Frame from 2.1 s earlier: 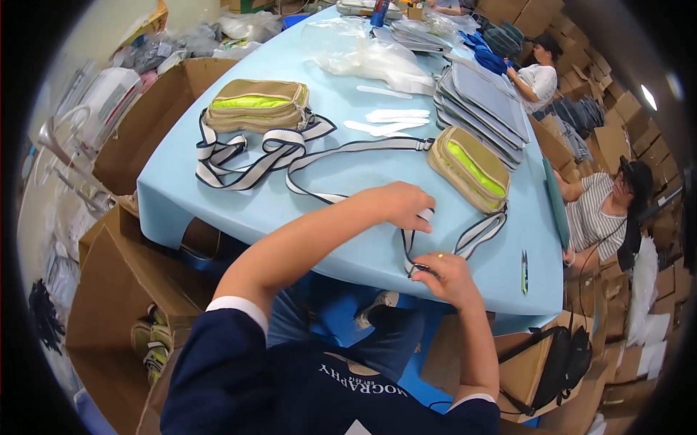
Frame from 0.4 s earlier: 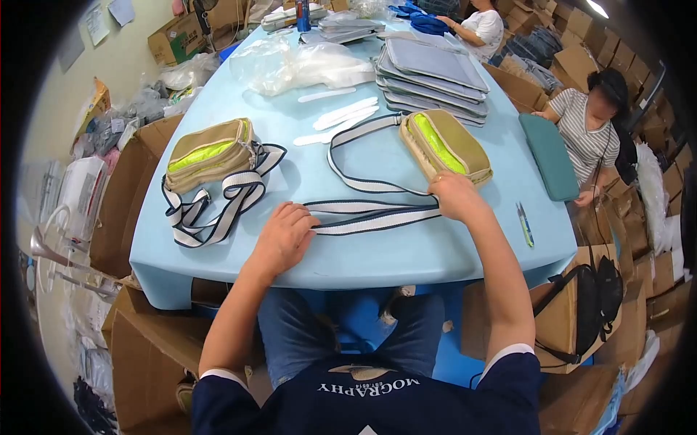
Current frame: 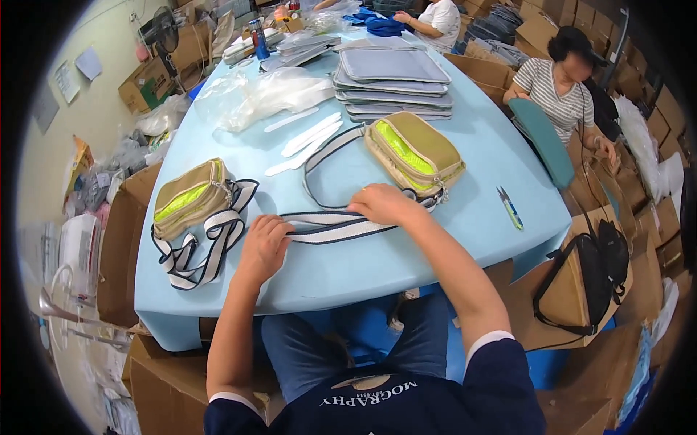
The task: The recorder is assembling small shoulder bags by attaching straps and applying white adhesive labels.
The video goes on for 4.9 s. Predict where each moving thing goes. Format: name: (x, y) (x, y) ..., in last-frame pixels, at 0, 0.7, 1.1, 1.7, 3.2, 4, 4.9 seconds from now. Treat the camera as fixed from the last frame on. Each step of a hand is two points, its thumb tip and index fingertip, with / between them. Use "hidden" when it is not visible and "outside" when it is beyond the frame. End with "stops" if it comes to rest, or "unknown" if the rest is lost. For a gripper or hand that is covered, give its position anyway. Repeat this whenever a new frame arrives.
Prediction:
tan shoulder bag with neon lining: (414, 153) (414, 153) (419, 155) (400, 178) (428, 141) (442, 152) (442, 152)
white and navy striped strap: (332, 225) (363, 188) (405, 217) (385, 263) (354, 283) (384, 308) (404, 297)
left hand: (289, 240)/(293, 231) (319, 163)/(335, 150) (350, 236)/(350, 230) (371, 280)/(364, 260) (291, 308)/(293, 307) (443, 306)/(439, 278) (452, 283)/(447, 253)
right hand: (352, 206)/(356, 209) (409, 234)/(424, 224) (458, 214)/(462, 204) (406, 268)/(401, 247) (455, 143)/(476, 140) (474, 282)/(468, 274) (455, 260)/(453, 254)

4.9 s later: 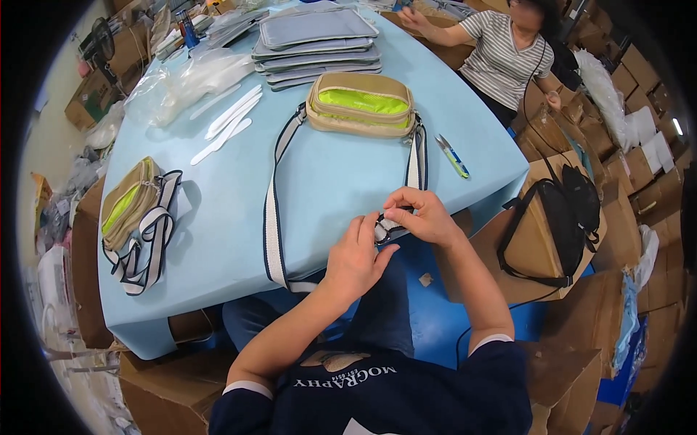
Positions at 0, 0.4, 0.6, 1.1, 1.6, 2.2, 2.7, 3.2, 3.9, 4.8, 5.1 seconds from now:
tan shoulder bag with neon lining: (360, 104) (360, 104) (360, 104) (360, 104) (360, 104) (355, 104) (354, 102) (274, 120) (254, 127) stops
white and navy striped strap: (338, 266) (370, 228) (361, 232) (338, 253) (338, 269) (378, 323) (388, 313) (396, 338) (337, 310) (291, 273) (268, 233)
left hand: (389, 245)/(376, 213) (378, 240)/(364, 214) (358, 250)/(345, 224) (345, 258)/(337, 212) (335, 279)/(326, 252) (380, 343)/(367, 339) (381, 335)/(385, 324) (396, 358)/(394, 351) (285, 349)/(271, 342) (210, 290)/(198, 275) (192, 269)/(184, 262)
right hand: (387, 219)/(385, 213) (390, 211)/(393, 207) (406, 197)/(408, 194) (351, 271)/(330, 237) (389, 181)/(399, 155) (387, 126)/(406, 119) (390, 121)/(411, 112) (315, 121)/(320, 96) (428, 265)/(431, 259) (437, 223)/(444, 223) (341, 229)/(353, 220)

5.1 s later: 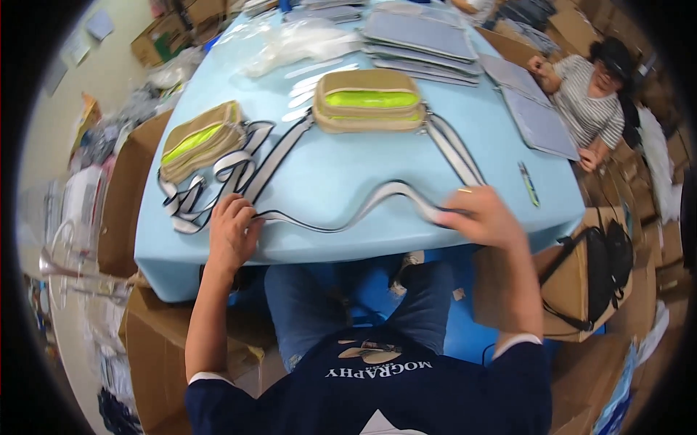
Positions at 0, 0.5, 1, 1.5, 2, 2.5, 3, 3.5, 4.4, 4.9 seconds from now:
white and navy striped strap: (365, 207) (305, 198) (330, 218) (361, 182) (360, 176) (352, 177) (351, 168) (339, 168) (334, 169) (360, 176)
left hand: (261, 223)/(255, 213) (285, 177)/(277, 173) (302, 196)/(323, 184) (399, 143)/(399, 139) (329, 175)/(328, 167) (337, 212)/(329, 203) (315, 212)/(310, 204) (298, 196)/(293, 190) (283, 168)/(288, 158) (291, 184)/(296, 179)
right hand: (441, 222)/(451, 217) (311, 240)/(309, 224) (400, 216)/(397, 206) (359, 218)/(361, 211) (416, 160)/(416, 148) (387, 161)/(411, 161) (419, 132)/(429, 137) (406, 143)/(403, 141) (390, 153)/(389, 151) (423, 161)/(415, 147)

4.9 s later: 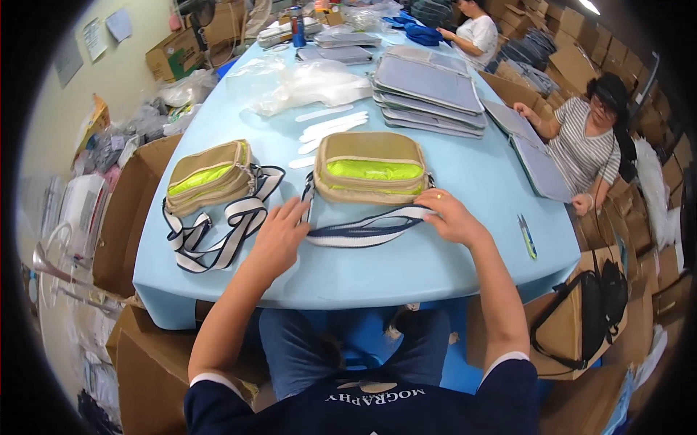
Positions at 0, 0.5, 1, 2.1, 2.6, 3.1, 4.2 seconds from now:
white and navy striped strap: (365, 231) (348, 244) (357, 242) (421, 267) (410, 308) (403, 307) (381, 312)
left hand: (297, 233)/(302, 229) (285, 273)/(295, 260) (289, 249)/(302, 231) (335, 279)/(360, 250) (420, 346)/(414, 327) (402, 310)/(398, 294) (362, 347)/(355, 324)
right hand: (425, 217)/(418, 203) (410, 236)/(398, 213) (409, 250)/(401, 234) (444, 305)/(458, 299) (438, 298)/(440, 287) (421, 320)/(418, 294) (438, 266)/(441, 261)

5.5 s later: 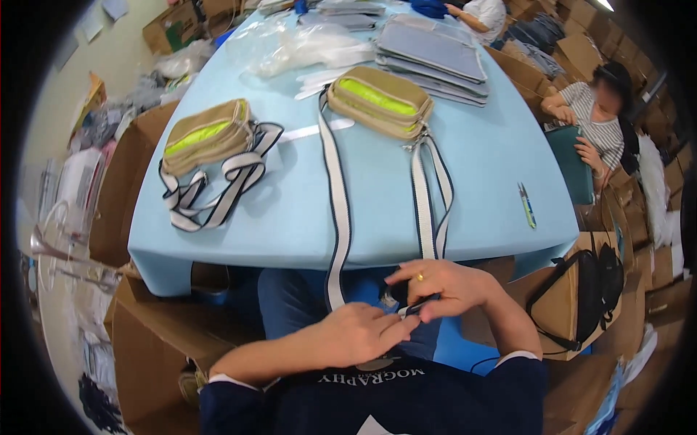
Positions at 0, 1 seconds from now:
white and navy striped strap: (408, 307) (343, 190)
left hand: (406, 339)/(414, 318) (331, 179)/(318, 181)
right hand: (417, 317)/(413, 306) (331, 230)/(338, 222)

